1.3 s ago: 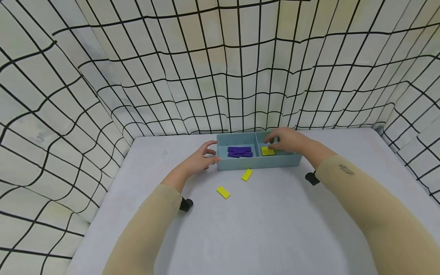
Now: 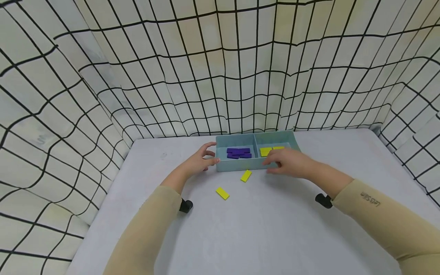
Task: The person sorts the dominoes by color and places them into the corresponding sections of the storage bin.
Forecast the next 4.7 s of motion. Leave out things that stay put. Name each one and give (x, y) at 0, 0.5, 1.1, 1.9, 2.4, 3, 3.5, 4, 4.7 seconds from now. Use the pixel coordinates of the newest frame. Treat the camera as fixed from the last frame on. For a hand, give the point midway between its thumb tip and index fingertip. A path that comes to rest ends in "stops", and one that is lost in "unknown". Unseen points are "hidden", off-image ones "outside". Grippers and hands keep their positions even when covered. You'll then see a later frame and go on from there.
yellow domino: (246, 176) (246, 176) (245, 177) (250, 180) (252, 180) (256, 175) (266, 160) (277, 149) (279, 150)
right hand: (256, 170) (247, 177) (239, 179) (241, 182) (243, 182) (246, 175) (257, 161) (268, 151) (271, 150)

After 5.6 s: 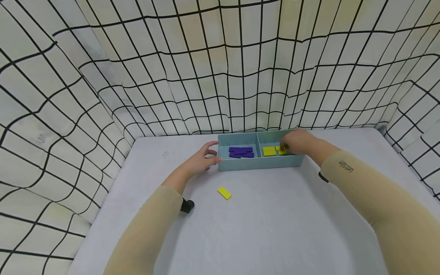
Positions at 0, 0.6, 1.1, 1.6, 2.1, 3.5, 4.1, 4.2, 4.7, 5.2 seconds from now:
right hand: (274, 151) (273, 151) (272, 149) (270, 145) (272, 151) (232, 181) (220, 189) (219, 190) (214, 195) (216, 194)

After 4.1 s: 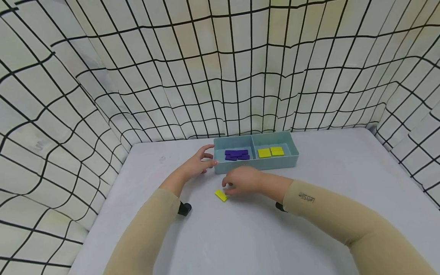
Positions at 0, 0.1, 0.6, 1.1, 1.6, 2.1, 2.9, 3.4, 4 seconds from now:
yellow domino: (221, 196) (221, 196) (220, 195) (221, 194) (225, 191) (232, 183) (262, 157) (274, 149) hidden
right hand: (217, 191) (215, 192) (211, 197) (213, 197) (216, 193) (222, 185) (252, 159) (261, 151) unknown

